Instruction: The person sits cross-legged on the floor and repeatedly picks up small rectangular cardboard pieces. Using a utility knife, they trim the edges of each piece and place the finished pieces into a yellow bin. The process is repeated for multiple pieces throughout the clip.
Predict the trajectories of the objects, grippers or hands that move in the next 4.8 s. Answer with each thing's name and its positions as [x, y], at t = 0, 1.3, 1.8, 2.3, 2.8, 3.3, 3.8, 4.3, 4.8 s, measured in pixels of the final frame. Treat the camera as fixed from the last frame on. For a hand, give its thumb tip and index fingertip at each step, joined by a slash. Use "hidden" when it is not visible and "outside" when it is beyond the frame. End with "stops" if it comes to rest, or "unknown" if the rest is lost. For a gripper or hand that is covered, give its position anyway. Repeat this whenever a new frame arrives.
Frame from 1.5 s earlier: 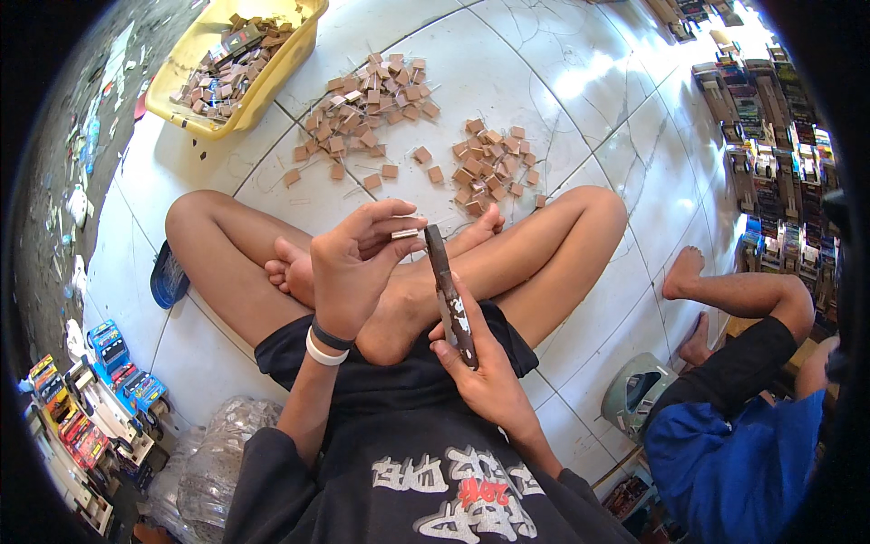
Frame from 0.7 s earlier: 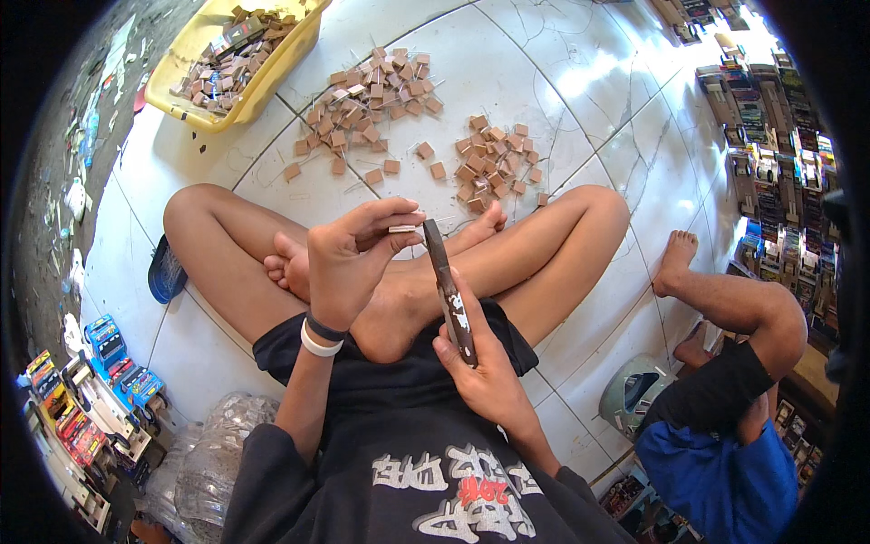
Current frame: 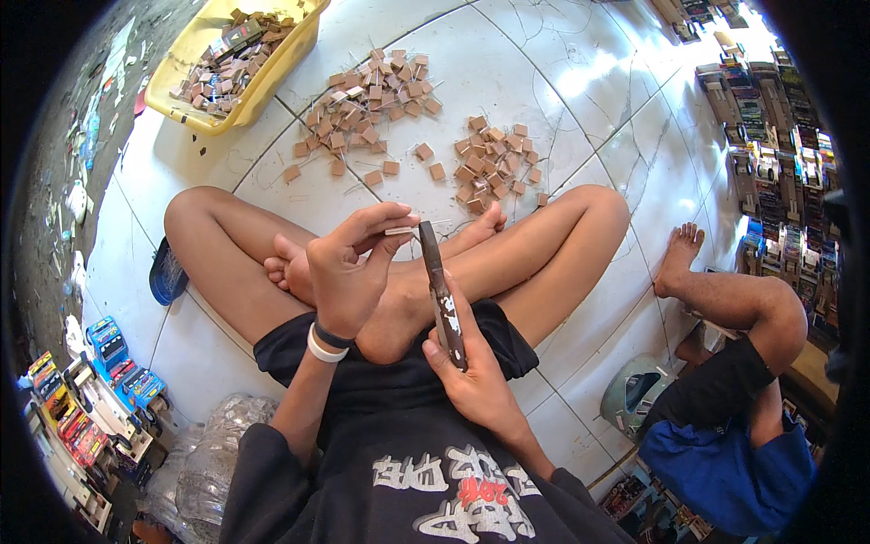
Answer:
pliers with worn handles: [439, 283] [435, 274] [440, 292] [437, 296] [445, 297] [437, 312] [449, 303] stops
small brown square piece with wire: [400, 230] [371, 217] [377, 219] [376, 223] [388, 224] [390, 236] [382, 226] [406, 242] [413, 242]
left hand: [402, 231]/[400, 203] [380, 227]/[376, 205] [379, 227]/[386, 215] [377, 229]/[386, 218] [396, 235]/[399, 215] [399, 251]/[415, 236] [391, 244]/[394, 228] [410, 258]/[410, 236] [414, 257]/[415, 233]
right hand: [424, 344]/[446, 274] [428, 328]/[443, 261] [439, 345]/[450, 279] [433, 350]/[448, 284] [439, 347]/[455, 282] [445, 381]/[427, 307] [438, 354]/[448, 291] [442, 362]/[443, 299] [443, 361]/[445, 299]

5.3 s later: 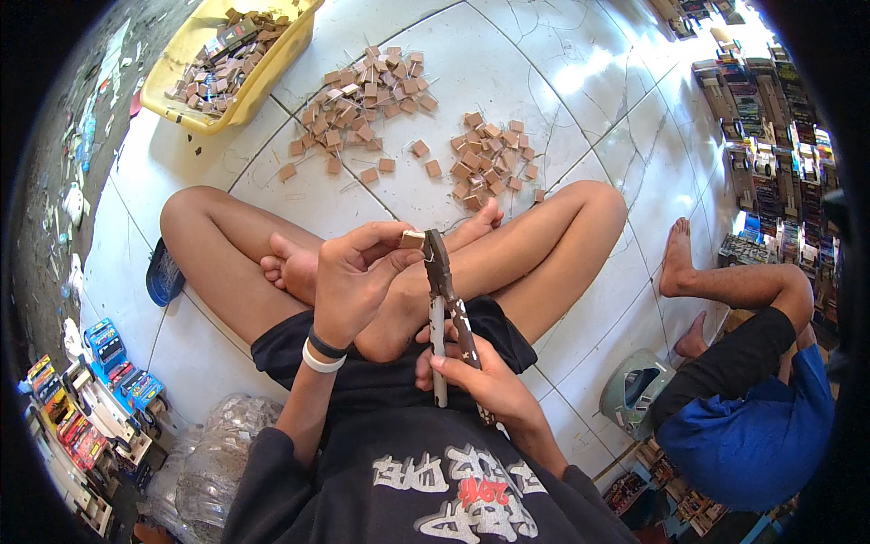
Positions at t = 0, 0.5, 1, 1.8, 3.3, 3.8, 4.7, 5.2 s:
pliers with worn handles: [443, 296] [463, 270] [490, 250] [427, 158] [427, 152] [426, 150] [501, 222] [509, 235]
small brown square piece with wire: [412, 239] [407, 233] [395, 180] hidden hidden hidden hidden hidden
left hand: [412, 253]/[413, 232] [407, 250]/[408, 226] [392, 188]/[390, 181] [403, 131]/[400, 128] [403, 119]/[399, 132] [402, 119]/[399, 133] [456, 132]/[463, 147] [399, 163]/[406, 140]
right hand: [428, 359]/[419, 336] [447, 319]/[456, 294] [468, 292]/[474, 261] [420, 192]/[427, 138] [431, 194]/[432, 134] [430, 194]/[429, 134] [485, 253]/[482, 221] [490, 279]/[501, 228]

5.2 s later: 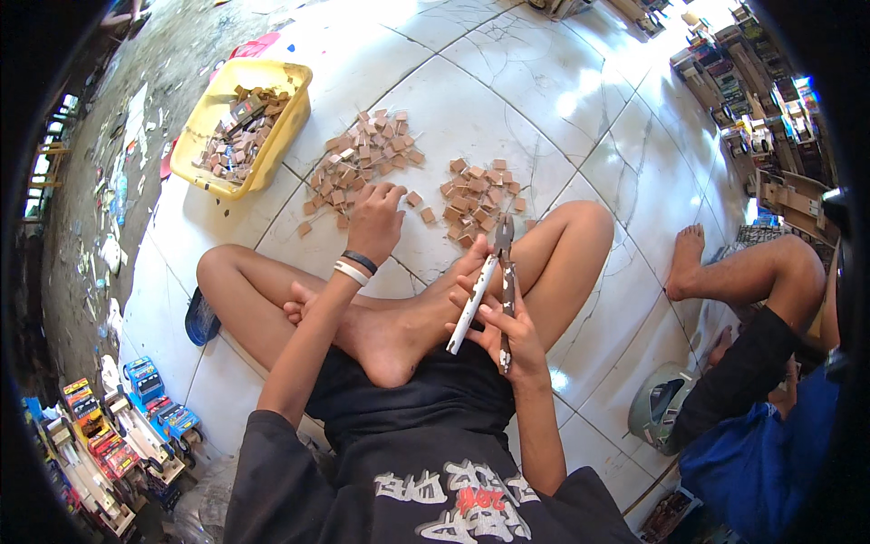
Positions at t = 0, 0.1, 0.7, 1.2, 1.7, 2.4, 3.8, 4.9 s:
pliers with worn handles: [499, 265] [500, 261] [504, 267] [501, 266] [452, 283] [442, 286] [419, 286] [418, 296]
small brown square piece with wire: [413, 199] [415, 199] [430, 200] [386, 207] [398, 235] [395, 243] [353, 237] [350, 250]
left hand: [400, 213]/[403, 192] [407, 207]/[413, 186] [433, 210]/[434, 195] [396, 215]/[396, 203] [394, 238]/[395, 228] [398, 243]/[395, 238] [352, 240]/[367, 237] [355, 249]/[365, 254]
right hand: [483, 308]/[493, 261] [482, 309]/[493, 259] [492, 306]/[496, 262] [485, 306]/[492, 259] [446, 337]/[460, 274] [440, 338]/[451, 277] [422, 331]/[423, 272] [423, 341]/[420, 281]

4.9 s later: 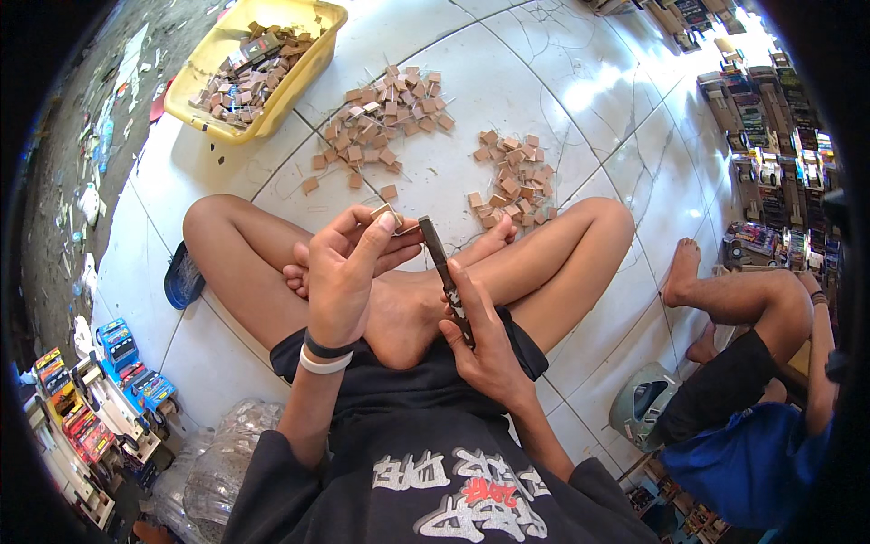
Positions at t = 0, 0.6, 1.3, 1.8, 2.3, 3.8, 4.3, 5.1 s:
pliers with worn handles: [443, 273] [444, 295] [459, 292] [455, 291] [454, 291] [478, 272] stops
small brown square piece with wire: [386, 216] [400, 226] [410, 225] [428, 239] [426, 241] [542, 36] stops
small brown square piece with wire: [389, 192] [389, 192] [389, 192] [389, 192] [389, 192] [434, 198] [440, 212] [437, 213]
left hand: [386, 216]/[395, 222] [411, 230]/[425, 210] [400, 225]/[408, 218] [415, 239]/[420, 230] [412, 242]/[418, 232] [427, 207]/[428, 191] [434, 221]/[432, 207] [430, 220]/[430, 207]
right hand: [441, 322]/[450, 259] [442, 367]/[447, 275] [451, 349]/[467, 272] [450, 357]/[463, 275] [449, 357]/[457, 284] [461, 318]/[470, 293] [460, 311]/[473, 284] [458, 310]/[472, 279]

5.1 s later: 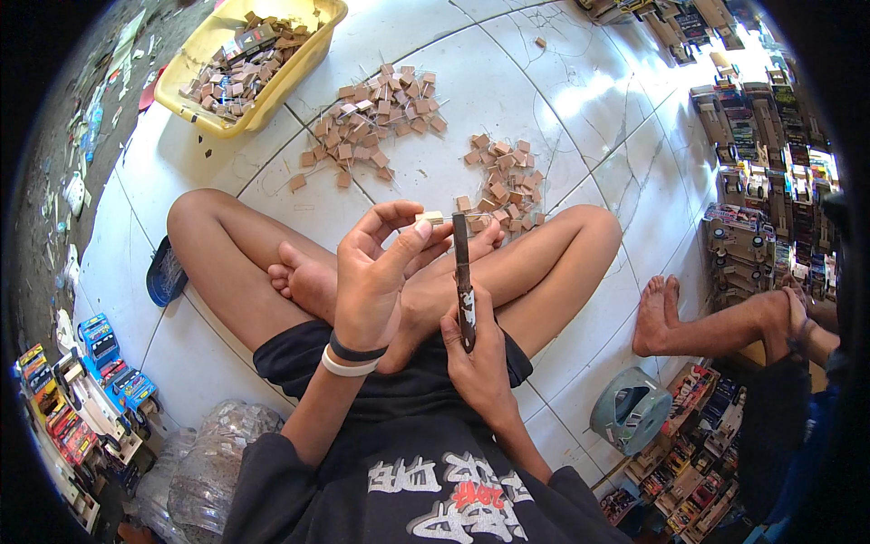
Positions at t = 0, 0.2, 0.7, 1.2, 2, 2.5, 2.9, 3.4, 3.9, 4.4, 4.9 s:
pliers with worn handles: [464, 272] [463, 273] [460, 275] [442, 277] [473, 200] [516, 87] [564, 64] [500, 112] [522, 179] [461, 272] [460, 280]
small brown square piece with wire: [430, 218] [430, 218] [426, 219] [417, 230] [346, 188] [345, 197] [351, 190] [355, 189] [348, 190] [399, 194] [411, 202]
left hand: [421, 224]/[421, 210] [421, 224]/[421, 210] [426, 228]/[425, 207] [414, 231]/[416, 215] [349, 196]/[350, 173] [347, 204]/[346, 188] [355, 197]/[352, 185] [358, 196]/[357, 185] [353, 199]/[353, 181] [400, 202]/[409, 188] [415, 209]/[418, 190]
right hand: [445, 314]/[459, 284] [444, 316]/[458, 282] [435, 328]/[445, 286] [435, 318]/[455, 263] [451, 245]/[466, 205] [489, 116]/[508, 102] [549, 67]/[552, 65] [520, 139]/[505, 97] [522, 221]/[526, 168] [455, 325]/[474, 260] [450, 331]/[469, 266]

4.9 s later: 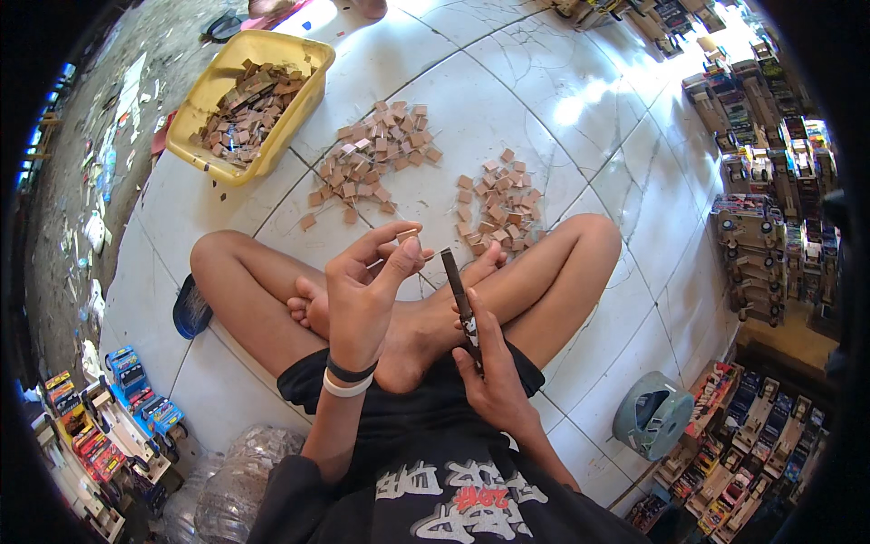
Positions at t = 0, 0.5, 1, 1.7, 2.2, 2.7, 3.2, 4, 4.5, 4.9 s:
pliers with worn handles: [462, 303] [461, 308] [461, 313] [456, 317] [446, 311] [440, 308] [440, 308] [436, 324] [450, 323] [451, 324]
small brown square piece with wire: [408, 235] [421, 245] [415, 244] [417, 248] [397, 246] [383, 244] [386, 241] [390, 243] [415, 261] [423, 268]
left hand: [411, 242]/[414, 224] [422, 254]/[425, 233] [419, 253]/[422, 231] [421, 258]/[423, 238] [402, 254]/[403, 233] [389, 252]/[392, 228] [391, 250]/[391, 225] [390, 253]/[403, 243] [420, 275]/[423, 257] [425, 282]/[429, 263]
right hand: [457, 351]/[469, 289] [447, 347]/[468, 291] [452, 352]/[470, 296] [438, 345]/[453, 301] [432, 352]/[451, 294] [427, 348]/[451, 287] [427, 344]/[450, 285] [438, 373]/[418, 340] [450, 372]/[439, 329] [452, 374]/[438, 329]

